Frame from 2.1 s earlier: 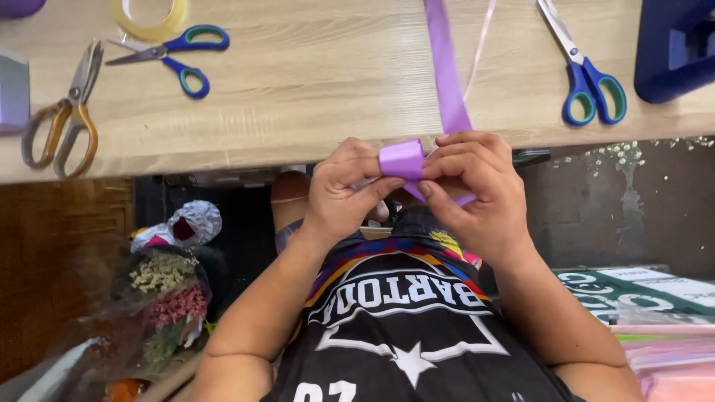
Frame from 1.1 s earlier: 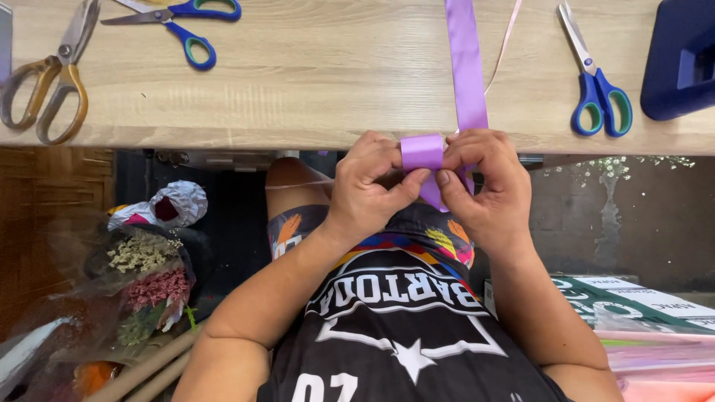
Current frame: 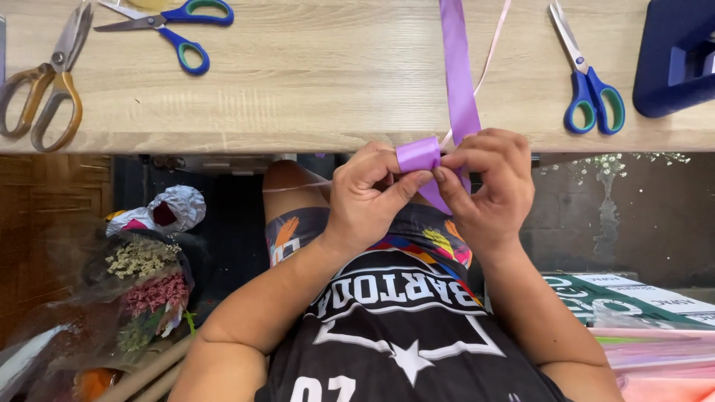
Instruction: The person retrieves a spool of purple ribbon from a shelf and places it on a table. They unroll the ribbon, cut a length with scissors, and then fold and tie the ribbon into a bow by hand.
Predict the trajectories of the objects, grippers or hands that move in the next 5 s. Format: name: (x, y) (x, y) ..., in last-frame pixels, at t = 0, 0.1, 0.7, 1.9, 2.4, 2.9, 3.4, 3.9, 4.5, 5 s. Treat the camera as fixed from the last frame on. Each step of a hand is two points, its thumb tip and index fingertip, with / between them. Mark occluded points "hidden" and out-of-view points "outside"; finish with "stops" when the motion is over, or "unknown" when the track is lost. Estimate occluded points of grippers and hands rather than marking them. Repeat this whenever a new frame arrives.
purple satin ribbon: (419, 155) (420, 154) (424, 162) (430, 154) (428, 152) (427, 157) (433, 150) (433, 151) (434, 158) (429, 158)
left hand: (427, 172)/(411, 179) (429, 172)/(411, 180) (431, 175)/(420, 179) (430, 173)/(422, 171) (428, 175)/(422, 172) (423, 176)/(415, 176) (421, 169)/(414, 160) (427, 172)/(423, 164) (428, 180)/(422, 169) (424, 183)/(417, 173)
right hand: (435, 163)/(448, 157) (434, 163)/(444, 159) (427, 169)/(446, 171) (433, 166)/(452, 170) (435, 164)/(444, 166) (427, 169)/(446, 175) (437, 160)/(452, 168) (437, 162)/(449, 169) (432, 171)/(445, 174) (426, 175)/(445, 176)

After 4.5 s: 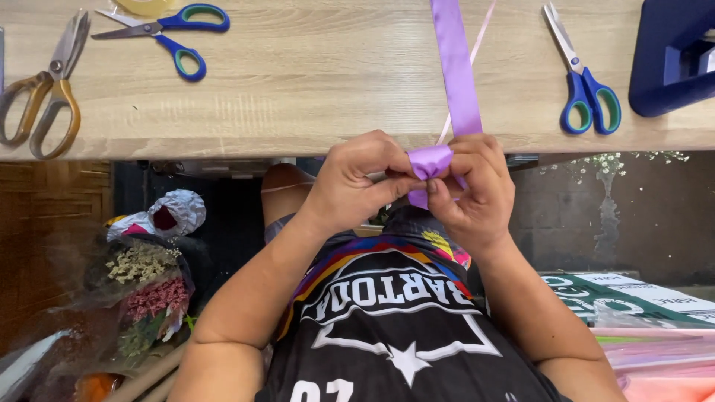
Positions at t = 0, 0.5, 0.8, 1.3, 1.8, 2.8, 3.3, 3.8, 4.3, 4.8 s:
purple satin ribbon: (430, 161) (426, 161) (428, 159) (430, 168) (430, 170) (419, 134) (414, 129) (415, 142) (421, 135) (424, 136)
left hand: (425, 183)/(418, 172) (421, 186)/(414, 176) (421, 187)/(416, 175) (418, 190)/(416, 181) (421, 191)/(418, 179) (407, 146)/(399, 148) (404, 148)/(404, 148) (418, 162)/(414, 154) (414, 153)/(407, 153) (414, 154)/(417, 151)
right hand: (428, 174)/(441, 177) (423, 178)/(441, 178) (426, 176)/(444, 177) (425, 189)/(443, 186) (427, 188)/(443, 186) (428, 180)/(419, 150) (437, 168)/(415, 152) (438, 171)/(420, 164) (442, 179)/(435, 149) (415, 161)/(427, 152)

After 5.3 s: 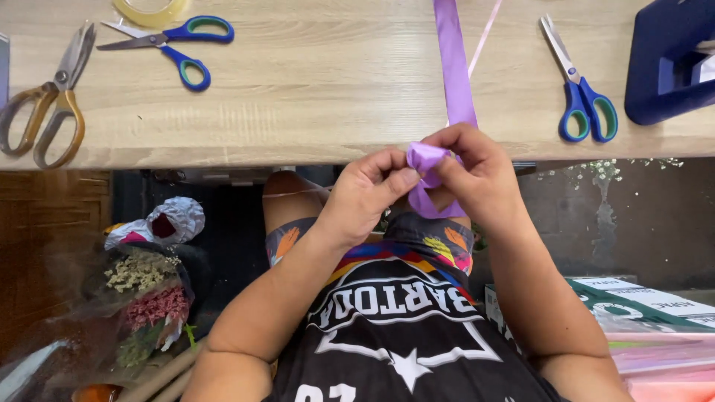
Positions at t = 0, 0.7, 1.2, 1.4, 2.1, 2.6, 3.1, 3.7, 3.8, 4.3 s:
purple satin ribbon: (427, 160) (418, 153) (426, 155) (422, 146) (421, 156) (424, 158) (430, 150) (428, 139) (422, 134) (379, 119)
left hand: (422, 168)/(424, 166) (415, 165)/(415, 164) (422, 171)/(415, 175) (421, 160)/(420, 163) (426, 171)/(420, 164) (425, 176)/(420, 169) (426, 168)/(423, 162) (416, 151)/(417, 141) (413, 145)/(412, 136) (365, 130)/(372, 119)
right hand: (437, 155)/(432, 137) (447, 157)/(442, 148) (444, 150)/(446, 150) (425, 166)/(438, 153) (425, 168)/(438, 161) (431, 169)/(440, 163) (427, 175)/(436, 166) (433, 184)/(437, 165) (430, 185)/(436, 174) (487, 230)/(484, 218)

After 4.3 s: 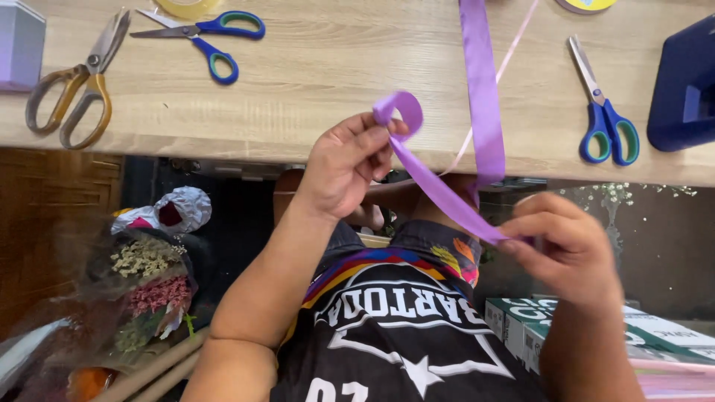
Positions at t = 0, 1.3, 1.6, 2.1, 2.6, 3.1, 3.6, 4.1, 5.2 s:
purple satin ribbon: (402, 125) (417, 139) (420, 141) (429, 144) (434, 148) (435, 160) (413, 146) (449, 180) (443, 180)
left hand: (387, 134)/(395, 125) (411, 149)/(412, 146) (412, 149)/(415, 146) (420, 156)/(423, 150) (427, 163)/(428, 154) (426, 166)/(428, 166) (399, 156)/(403, 151) (440, 191)/(442, 194) (429, 180)/(426, 184)
right hand: (501, 242)/(500, 230) (427, 174)/(423, 167) (427, 181)/(429, 172) (427, 187)/(438, 171) (440, 180)/(443, 176) (430, 191)/(428, 191) (486, 246)/(464, 243) (463, 202)/(472, 188) (441, 194)/(448, 191)

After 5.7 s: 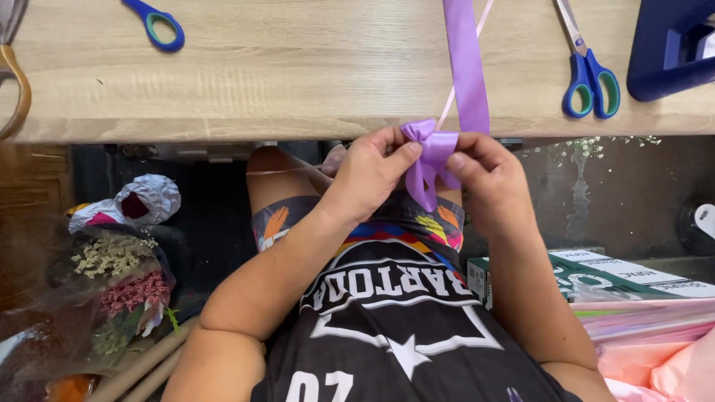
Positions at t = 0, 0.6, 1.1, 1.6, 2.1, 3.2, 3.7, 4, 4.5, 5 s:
left hand: (423, 141)/(422, 149) (432, 145)/(430, 150) (429, 147)/(426, 150) (426, 152)/(425, 158) (430, 156)/(428, 158) (433, 158)/(434, 160) (434, 152)/(435, 159) (434, 162)/(430, 165) stops
right hand: (439, 158)/(438, 147) (440, 154)/(445, 153) (437, 156)/(440, 155) (438, 156)/(443, 152) (440, 156)/(447, 152) (443, 163)/(453, 160) (442, 164)/(449, 159) (443, 162)/(451, 159) (438, 170)/(446, 167) (445, 169)/(460, 168)

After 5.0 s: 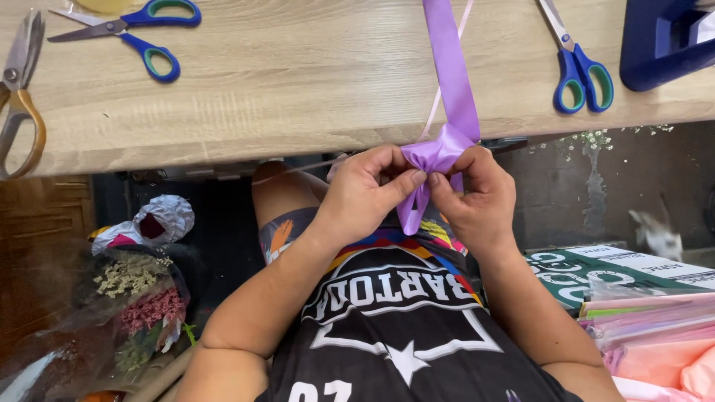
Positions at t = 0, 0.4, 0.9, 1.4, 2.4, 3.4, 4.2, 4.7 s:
purple satin ribbon: (432, 157) (432, 160) (433, 159) (432, 154) (421, 145) (418, 156) (422, 149) (419, 155)
left hand: (421, 172)/(417, 176) (425, 176)/(418, 180) (421, 172)/(422, 173) (423, 169)/(421, 170) (410, 158)/(402, 163) (415, 168)/(411, 165) (417, 154)/(418, 147) (411, 157)/(411, 159)
right hand: (436, 174)/(451, 173) (434, 176)/(449, 176) (435, 180)/(443, 180) (434, 169)/(447, 166) (430, 183)/(427, 162) (444, 187)/(421, 171) (434, 185)/(425, 176) (427, 214)/(435, 186)

